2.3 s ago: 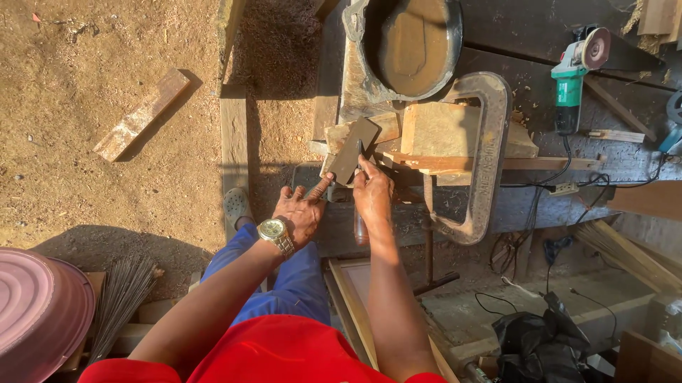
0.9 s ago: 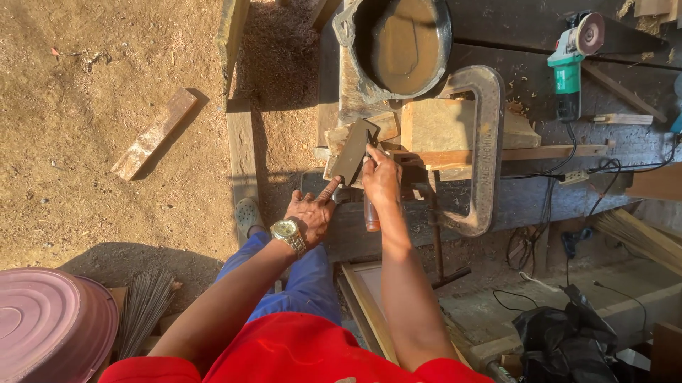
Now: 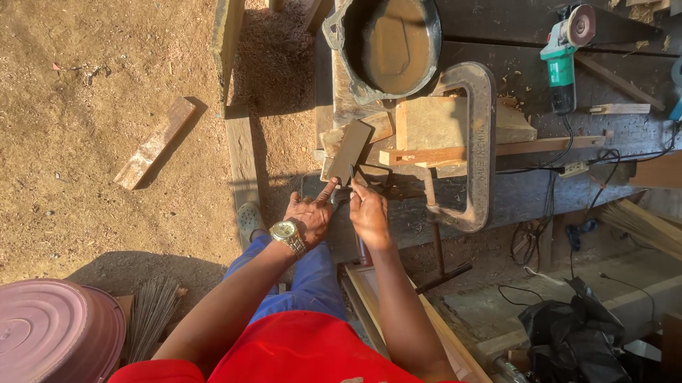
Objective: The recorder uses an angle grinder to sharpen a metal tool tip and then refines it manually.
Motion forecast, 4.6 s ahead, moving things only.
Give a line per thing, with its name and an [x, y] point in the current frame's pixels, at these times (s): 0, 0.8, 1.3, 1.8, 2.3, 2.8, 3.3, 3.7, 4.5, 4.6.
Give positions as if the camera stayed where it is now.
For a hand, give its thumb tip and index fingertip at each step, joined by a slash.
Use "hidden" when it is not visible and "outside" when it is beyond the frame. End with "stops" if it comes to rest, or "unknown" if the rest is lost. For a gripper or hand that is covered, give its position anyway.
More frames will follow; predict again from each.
narrow chisel with reddish-brown handle: [359, 216] [345, 248] [350, 251] [353, 247] [355, 214] [352, 187] [352, 189] [359, 179] [349, 207] [356, 188]
left hand: [319, 220]/[325, 211] [349, 224]/[349, 215] [338, 206]/[345, 196] [336, 198]/[338, 191] [330, 186]/[313, 156] [334, 191]/[323, 157] [332, 191]/[327, 161] stops
right hand: [357, 192]/[356, 177] [355, 237]/[350, 236] [359, 241]/[353, 240] [354, 238]/[351, 238] [354, 199]/[354, 193] [350, 178]/[351, 178] [351, 182]/[352, 182] [358, 173]/[358, 174] [348, 196]/[348, 198] [357, 179]/[356, 180]

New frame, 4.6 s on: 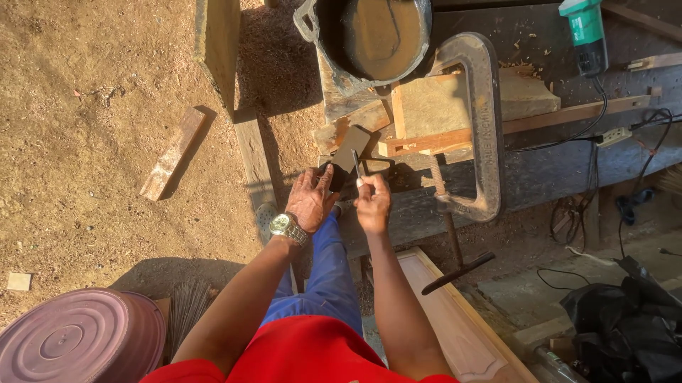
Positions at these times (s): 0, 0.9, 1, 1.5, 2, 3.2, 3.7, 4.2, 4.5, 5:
narrow chisel with reddish-brown handle: [361, 189] [358, 193] [364, 175] [361, 177] [356, 189] [360, 188] [361, 178] [361, 177] [352, 204] [355, 188]
right hand: [361, 180]/[360, 181] [356, 183]/[357, 187] [360, 168]/[361, 171] [358, 169]/[358, 172] [355, 181]/[354, 183] [359, 179]/[359, 181] [360, 169]/[359, 173] [358, 173]/[357, 177] [351, 195]/[351, 199] [354, 177]/[353, 181]

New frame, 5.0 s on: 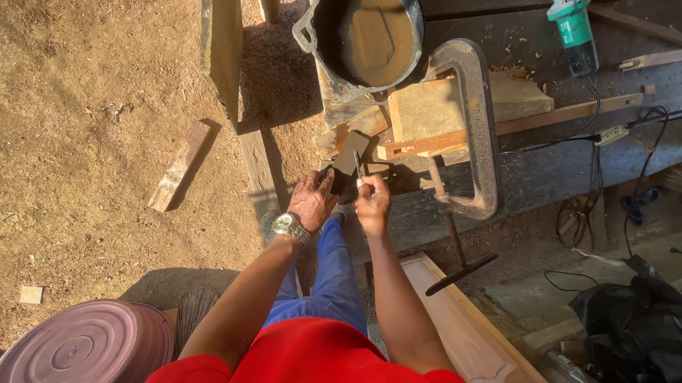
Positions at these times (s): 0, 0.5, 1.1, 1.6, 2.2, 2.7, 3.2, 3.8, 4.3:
narrow chisel with reddish-brown handle: [361, 188] [367, 176] [358, 207] [361, 206] [370, 174] [363, 195] [359, 208] [375, 181] [385, 175]
right hand: [360, 178]/[359, 182] [364, 171]/[363, 173] [358, 198]/[357, 198] [361, 198]/[362, 200] [366, 172]/[366, 175] [360, 190]/[360, 189] [359, 203]/[358, 202] [372, 177]/[372, 180] [383, 166]/[383, 168]

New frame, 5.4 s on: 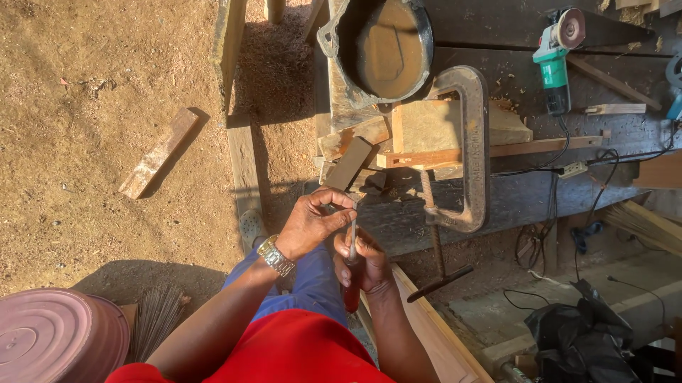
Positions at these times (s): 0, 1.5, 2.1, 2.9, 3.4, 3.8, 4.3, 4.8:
narrow chisel with reddish-brown handle: [353, 253] [352, 201] [355, 197] [352, 206] [362, 186] [360, 190] [362, 185] [346, 212]
left hand: [352, 216]/[351, 208] [319, 228]/[325, 202] [316, 228]/[325, 199] [316, 225]/[325, 202] [316, 227]/[325, 202] [316, 228]/[325, 203] [317, 226]/[325, 209] [315, 228]/[322, 215]
right hand: [360, 241]/[351, 244] [350, 194]/[349, 193] [354, 191]/[352, 189] [351, 202]/[350, 199] [358, 186]/[357, 183] [358, 183]/[357, 180] [360, 182]/[359, 178] [349, 202]/[347, 201]

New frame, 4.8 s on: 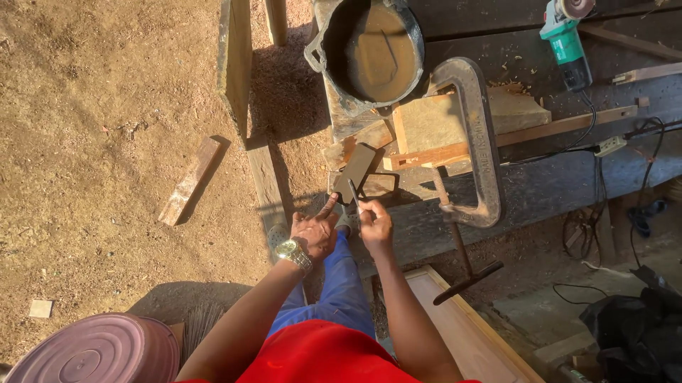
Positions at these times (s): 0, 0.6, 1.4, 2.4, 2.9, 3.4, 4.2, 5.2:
narrow chisel with reddish-brown handle: [360, 214] [371, 195] [368, 197] [361, 202] [356, 220] [364, 208] [362, 210] [369, 193]
left hand: [330, 231]/[336, 219] [331, 231]/[336, 220] [331, 231]/[333, 221] [330, 232]/[334, 228] [329, 231]/[330, 228] [330, 231]/[333, 225] [328, 232]/[329, 231] [330, 228]/[328, 232]
right hand: [362, 204]/[360, 203] [369, 191]/[366, 187] [367, 193]/[366, 188] [365, 196]/[362, 191] [359, 210]/[357, 210] [364, 202]/[362, 201] [363, 205]/[360, 203] [368, 189]/[366, 187]

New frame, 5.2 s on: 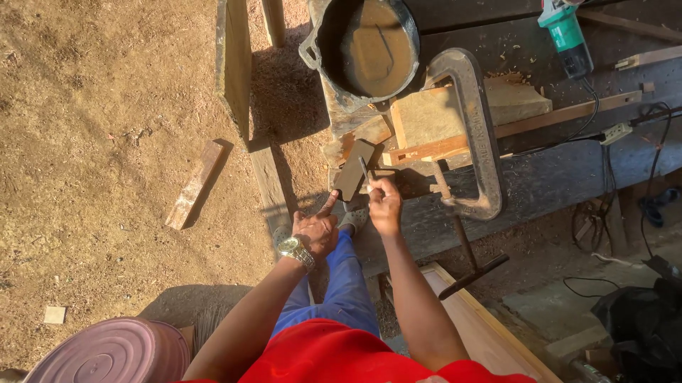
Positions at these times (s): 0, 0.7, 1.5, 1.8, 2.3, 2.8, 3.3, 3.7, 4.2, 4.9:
narrow chisel with reddish-brown handle: [371, 191] [373, 186] [374, 188] [360, 216] [376, 187] [376, 184] [362, 215] [361, 210] [366, 197] [360, 214]
right hand: [370, 187]/[368, 185] [370, 183]/[369, 180] [370, 185]/[369, 183] [365, 205]/[363, 203] [375, 185]/[372, 182] [375, 181]/[371, 178] [363, 210]/[362, 208] [360, 197]/[362, 197] [368, 192]/[365, 188] [363, 204]/[362, 204]

